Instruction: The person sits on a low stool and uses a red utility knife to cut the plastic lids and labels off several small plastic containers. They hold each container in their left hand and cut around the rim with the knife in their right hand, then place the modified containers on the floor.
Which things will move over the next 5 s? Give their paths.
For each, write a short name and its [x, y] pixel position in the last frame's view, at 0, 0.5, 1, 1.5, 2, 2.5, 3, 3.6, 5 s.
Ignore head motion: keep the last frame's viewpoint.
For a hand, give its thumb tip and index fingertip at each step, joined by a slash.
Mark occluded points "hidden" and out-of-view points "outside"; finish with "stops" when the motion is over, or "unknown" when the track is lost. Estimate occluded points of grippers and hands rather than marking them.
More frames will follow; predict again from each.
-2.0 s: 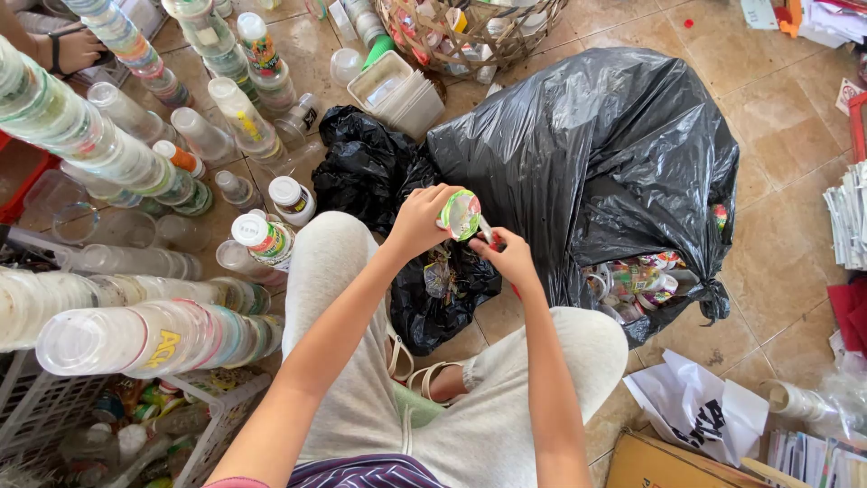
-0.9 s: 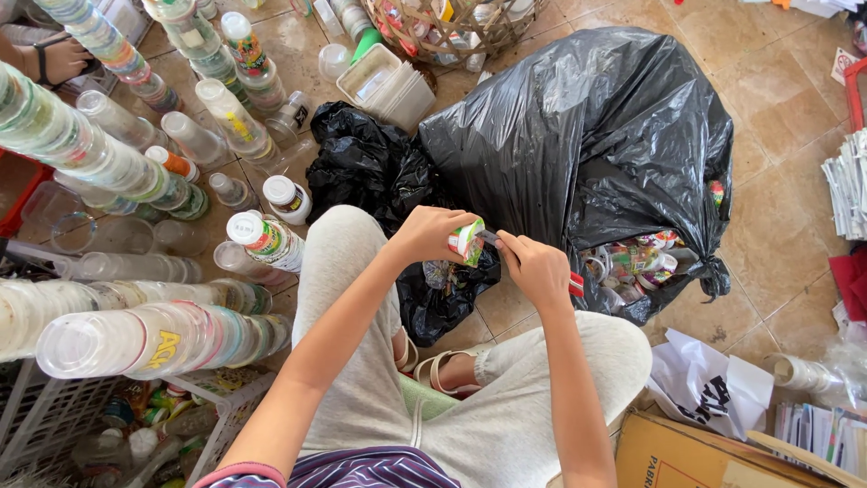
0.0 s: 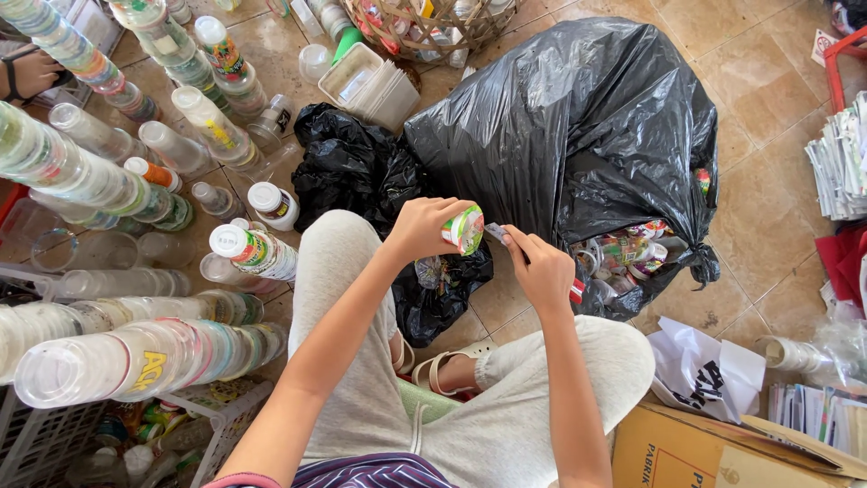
white plastic cup with green and red label: [462, 229] [470, 237] [470, 233] [472, 224] [468, 210] [449, 182] [446, 173] [444, 170] [446, 188]
red utility knife: [536, 263] [533, 270] [530, 271] [523, 271] [508, 245] [486, 215] [482, 198] [481, 201] [487, 192]
left hand: [466, 251]/[471, 209] [473, 255]/[483, 216] [471, 239]/[480, 209] [482, 222]/[481, 199] [473, 205]/[471, 184] [447, 175]/[447, 156] [452, 178]/[440, 149] [452, 173]/[435, 146] [453, 205]/[449, 163]
right hand: [506, 239]/[504, 231] [494, 243]/[494, 235] [495, 244]/[495, 238] [484, 242]/[498, 251] [480, 223]/[498, 254] [466, 193]/[484, 228] [466, 180]/[478, 214] [464, 181]/[474, 213] [455, 186]/[468, 175]

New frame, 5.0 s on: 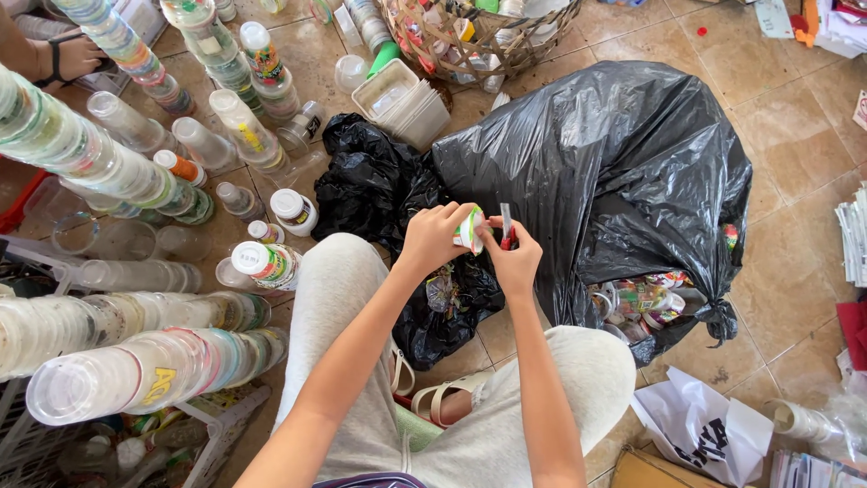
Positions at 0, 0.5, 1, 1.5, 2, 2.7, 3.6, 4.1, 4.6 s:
white plastic cup with green and red label: [467, 230] [467, 281] [466, 242] [471, 248] [507, 221] [510, 225] [504, 235] stops
red utility knife: [508, 240] [564, 246] [492, 258] [507, 265] [560, 274] [541, 246] [540, 248] [540, 243] [549, 248]
left hand: [472, 247]/[474, 207] [461, 306]/[473, 277] [477, 265]/[467, 220] [480, 268]/[471, 223] [509, 247]/[521, 197] [510, 254]/[519, 204] [512, 260]/[517, 214] [521, 255]/[521, 208] [519, 255]/[516, 208]
right hand: [477, 230]/[491, 220] [535, 220]/[548, 228] [475, 260]/[483, 255] [520, 212]/[493, 219] [577, 237]/[557, 247] [530, 221]/[528, 246] [538, 225]/[534, 259] [536, 220]/[530, 259] [536, 227]/[539, 257]

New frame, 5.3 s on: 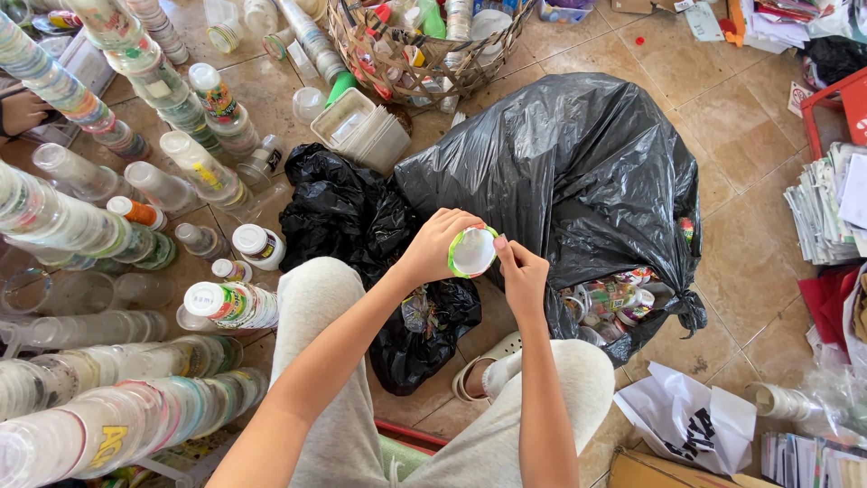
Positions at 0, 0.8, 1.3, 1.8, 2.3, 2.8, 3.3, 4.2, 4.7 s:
white plastic cup with green and red label: [471, 251] [472, 250] [461, 219] [448, 220] [421, 207] [428, 212] [433, 224] [449, 233] [422, 192]
red utility knife: [511, 258] [512, 260] [511, 261] [504, 254] [467, 256] [469, 254] [490, 285] [492, 274] [471, 286]
left hand: [489, 266]/[481, 224] [489, 268]/[482, 224] [480, 239]/[464, 200] [460, 234]/[452, 197] [436, 216]/[421, 185] [438, 229]/[429, 190] [442, 246]/[439, 205] [459, 250]/[454, 214] [442, 206]/[417, 171]
right hand: [498, 239]/[506, 276] [497, 239]/[505, 276] [496, 241]/[506, 279] [496, 237]/[493, 264] [447, 263]/[456, 259] [446, 262]/[456, 257] [469, 237]/[470, 230] [472, 241]/[485, 245] [449, 252]/[468, 256]

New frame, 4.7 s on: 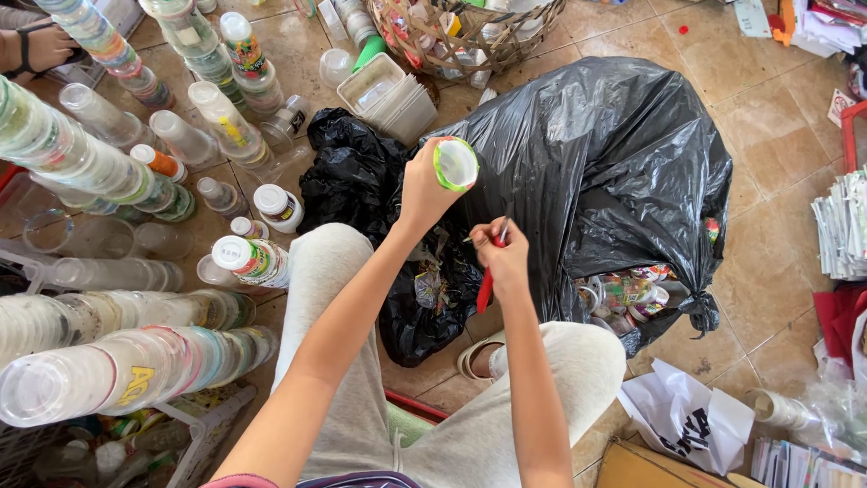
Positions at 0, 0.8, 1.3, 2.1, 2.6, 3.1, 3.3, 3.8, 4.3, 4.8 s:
white plastic cup with green and red label: [454, 164] [478, 195] [492, 206] [499, 196] [479, 183] [471, 191] [471, 193] [486, 192] [497, 194] [497, 197]
red utility knife: [493, 264] [529, 234] [540, 260] [518, 277] [540, 241] [521, 251] [520, 249] [523, 248] [531, 241] [539, 244]
left hand: [473, 180]/[451, 141] [484, 221]/[468, 184] [501, 225]/[494, 188] [529, 226]/[499, 171] [519, 207]/[494, 168] [509, 195]/[472, 164] [503, 197]/[476, 167] [519, 198]/[483, 171] [526, 199]/[493, 186] [526, 201]/[492, 183]
right hand: [474, 228]/[493, 234] [505, 208]/[518, 210] [524, 225]/[535, 230] [554, 228]/[542, 231] [549, 242]/[541, 206] [516, 251]/[537, 208] [513, 246]/[536, 205] [516, 246]/[543, 206] [527, 243]/[559, 206] [536, 243]/[565, 203]

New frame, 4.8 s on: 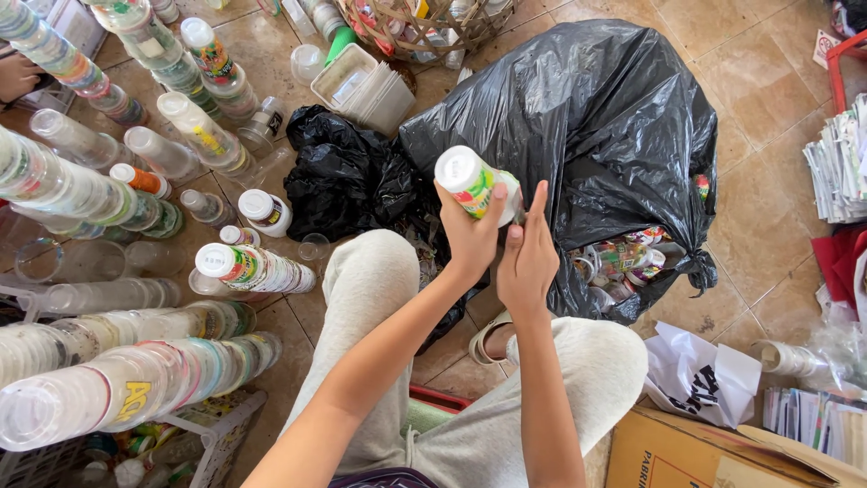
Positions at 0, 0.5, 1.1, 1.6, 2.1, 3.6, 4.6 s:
white plastic cup with green and red label: [475, 184] [471, 178] [436, 171] [445, 171] [435, 168] [448, 179] [443, 184]
red utility knife: [522, 228] [511, 228] [487, 207] [486, 211] [478, 213] [488, 227] [485, 219]
left hand: [505, 186]/[469, 171] [501, 189]/[465, 159] [467, 176]/[440, 160] [483, 183]/[447, 148] [462, 172]/[432, 143] [480, 193]/[435, 145] [472, 184]/[441, 160]
right hand: [518, 228]/[543, 184] [512, 231]/[529, 186] [487, 209]/[498, 164] [494, 211]/[495, 170] [485, 216]/[486, 176] [502, 227]/[501, 180] [487, 218]/[489, 177]

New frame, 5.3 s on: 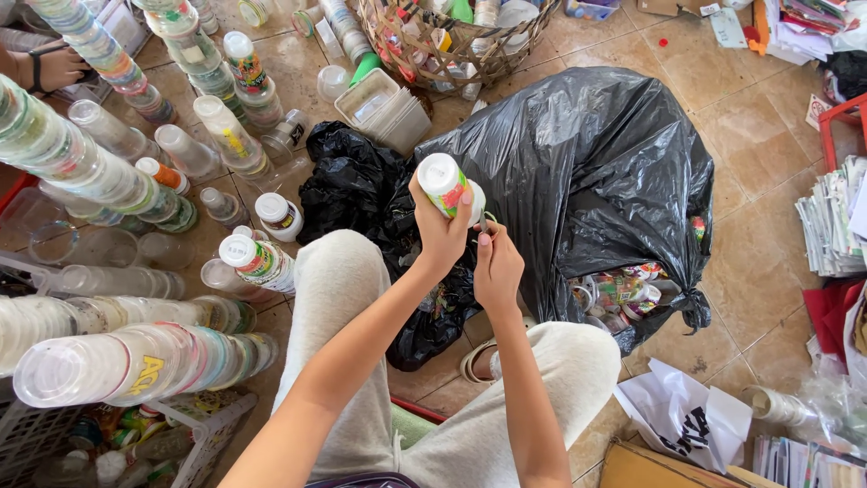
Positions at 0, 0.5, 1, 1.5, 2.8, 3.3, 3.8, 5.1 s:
white plastic cup with green and red label: [448, 188] [459, 195] [464, 195] [462, 191] [450, 181] [442, 189] [454, 202] [473, 216]
red utility knife: [486, 233] [487, 234] [495, 229] [496, 229] [482, 287] [487, 242] [510, 236] [519, 265]
left hand: [469, 193]/[427, 165] [483, 201]/[441, 167] [486, 204]/[450, 170] [486, 202]/[449, 158] [435, 157]/[448, 164] [430, 168]/[405, 178] [469, 184]/[423, 183] [494, 223]/[442, 180]
right hand: [484, 236]/[475, 226] [487, 235]/[476, 240] [497, 224]/[485, 224] [505, 222]/[485, 233] [447, 267]/[463, 280] [470, 239]/[475, 239] [487, 214]/[494, 213] [514, 234]/[507, 242]

